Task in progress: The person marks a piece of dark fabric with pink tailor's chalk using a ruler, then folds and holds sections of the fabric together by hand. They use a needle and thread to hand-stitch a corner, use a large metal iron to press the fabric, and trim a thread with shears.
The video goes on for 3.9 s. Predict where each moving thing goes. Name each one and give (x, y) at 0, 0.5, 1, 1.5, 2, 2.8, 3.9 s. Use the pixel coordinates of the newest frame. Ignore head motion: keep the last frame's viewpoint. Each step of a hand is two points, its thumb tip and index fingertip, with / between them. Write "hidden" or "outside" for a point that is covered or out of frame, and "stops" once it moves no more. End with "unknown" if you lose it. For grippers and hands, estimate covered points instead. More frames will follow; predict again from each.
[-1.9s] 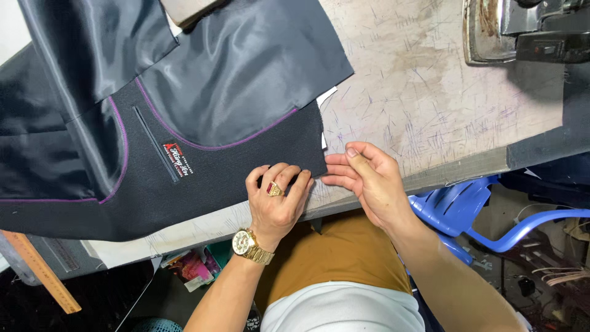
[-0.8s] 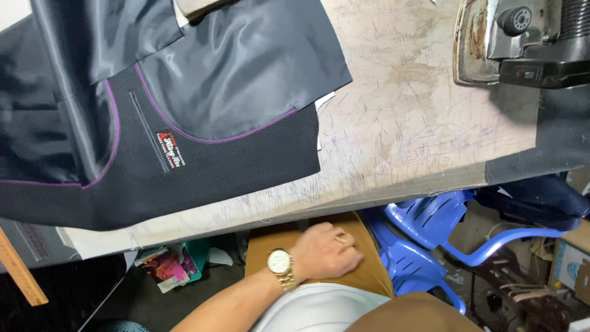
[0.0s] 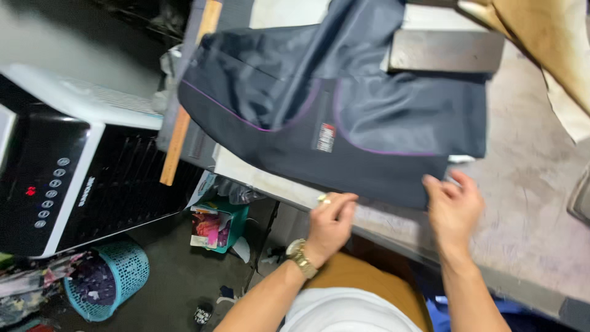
dark jacket panel with satin lining and purple piping: (327, 97) (366, 129) (361, 125) (354, 124) (356, 121) (356, 120) (345, 123)
left hand: (351, 201)/(356, 198) (213, 127)/(198, 120) (221, 120)/(211, 120) (333, 184)/(340, 165) (202, 126)/(203, 112) (202, 132)/(207, 122) (350, 160)/(357, 145)
right hand: (426, 179)/(452, 173) (493, 227)/(517, 228) (481, 226)/(506, 228) (348, 189)/(357, 178) (374, 179)/(388, 163) (401, 178)/(411, 170) (526, 156)/(543, 151)

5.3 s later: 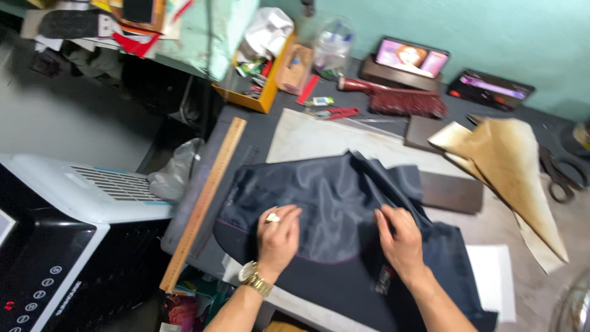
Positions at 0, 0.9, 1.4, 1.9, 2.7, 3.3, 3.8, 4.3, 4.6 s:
dark jacket panel with satin lining and purple piping: (350, 235) (335, 237) (335, 237) (335, 237) (365, 239) (352, 231) stops
clear plastic ruler: (228, 188) (228, 188) (241, 198) (254, 207) outside outside (484, 329) stops
pink tailor's chalk: hidden hidden hidden (327, 139) outside outside outside stops
right hand: (377, 216)/(379, 212) (290, 87)/(295, 93) (292, 84)/(301, 84) (328, 145)/(332, 133) outside outside outside outside outside

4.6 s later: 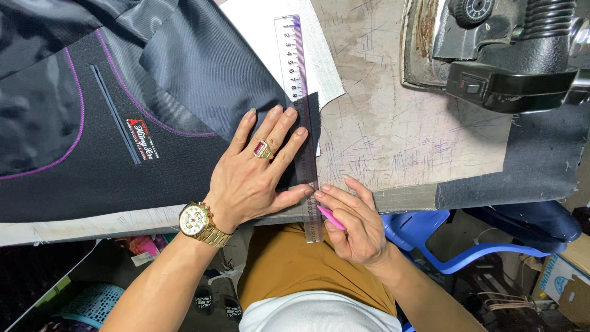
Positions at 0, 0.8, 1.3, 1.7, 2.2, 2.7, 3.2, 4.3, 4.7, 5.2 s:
clear plastic ruler: (301, 130) (301, 131) (302, 135) (302, 137) (303, 138) (295, 147) hidden outside stops
pink tailor's chalk: (332, 218) (332, 217) (351, 136) (319, 98) (321, 169) (329, 194) (49, 103) hidden hidden hidden
rectangular metal weight block: outside outside outside outside outside outside outside outside (262, 91) (284, 196)
left hand: (314, 186)/(305, 131) (312, 184)/(305, 130) (310, 186)/(303, 130) (307, 187)/(301, 129) (307, 185)/(301, 129) (280, 206)/(262, 209) outside outside (242, 143)/(213, 18) (275, 221)/(268, 172)
right hand: (332, 224)/(328, 214) (330, 222)/(328, 213) (349, 144)/(347, 127) (319, 103)/(320, 103) (314, 176)/(319, 178) (328, 203)/(330, 201) (56, 118)/(56, 107) outside outside (383, 168)/(385, 145)

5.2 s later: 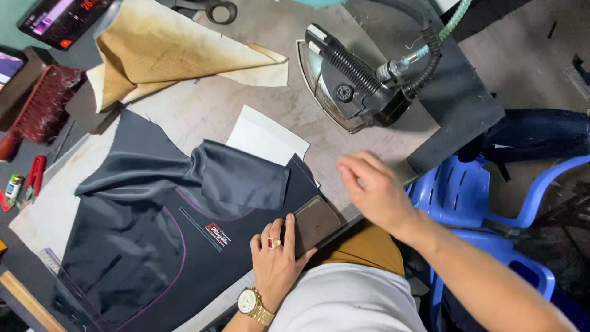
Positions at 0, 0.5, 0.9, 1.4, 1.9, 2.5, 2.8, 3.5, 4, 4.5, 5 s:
rectangular metal weight block: (309, 226) (295, 241) stops
left hand: (315, 247)/(289, 215) (311, 181)/(313, 178) (316, 181)/(313, 180) (318, 182)/(309, 183) (316, 182)/(312, 183) (314, 182)/(310, 182) (314, 181)/(309, 182) (308, 179)/(305, 176) stops
right hand: (341, 174)/(333, 162) (322, 191)/(322, 186) (319, 196)/(321, 185) (317, 195)/(320, 187) (316, 191)/(317, 186) (317, 190)/(321, 189) (317, 190)/(320, 189) (320, 191)/(324, 187) (322, 189)/(327, 197) stops

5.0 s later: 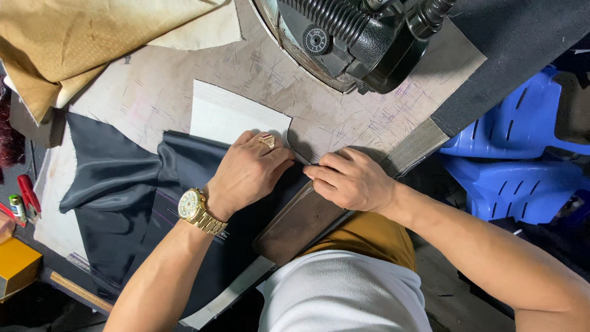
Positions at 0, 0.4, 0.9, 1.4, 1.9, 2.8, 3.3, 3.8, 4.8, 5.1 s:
dark jacket panel with satin lining and purple piping: (155, 214) (154, 216) (156, 215) (156, 213) (156, 213) (157, 216) (156, 214) (142, 220) (136, 211) (134, 211)
left hand: (296, 159)/(289, 156) (295, 157)/(284, 155) (286, 157)/(286, 146) (288, 156)/(282, 152) (285, 149)/(275, 149) (277, 148)/(272, 148) (258, 140)/(259, 137) (263, 155)/(269, 142) (269, 143)/(263, 148) (256, 126)/(249, 127)
right hand: (310, 177)/(323, 185) (309, 179)/(324, 186) (308, 174)/(321, 181) (309, 173)/(321, 179) (307, 174)/(321, 180) (311, 172)/(316, 175) (306, 171)/(303, 168) (306, 169)/(303, 165) stops

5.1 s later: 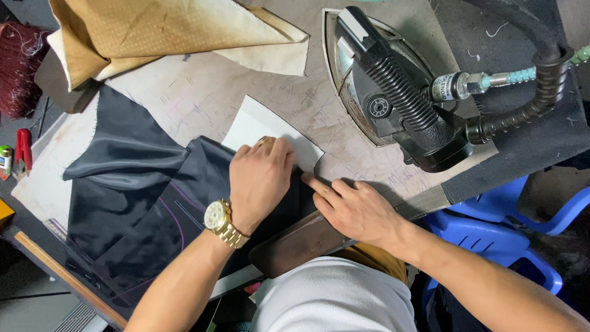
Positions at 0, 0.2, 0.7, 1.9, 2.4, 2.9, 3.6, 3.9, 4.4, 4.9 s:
dark jacket panel with satin lining and purple piping: (161, 207) (162, 207) (157, 212) (157, 238) stops
left hand: (292, 153)/(285, 152) (304, 187)/(301, 174) (288, 185)/(299, 171) (294, 190)/(294, 178) stops
right hand: (323, 203)/(320, 197) (323, 203)/(320, 196) (324, 203)/(321, 197) (310, 179)/(331, 185) (339, 201)/(351, 200) (333, 189)/(341, 180) (327, 197)/(337, 183) (324, 194)/(333, 178) (322, 185)/(339, 169) (331, 199)/(340, 190)

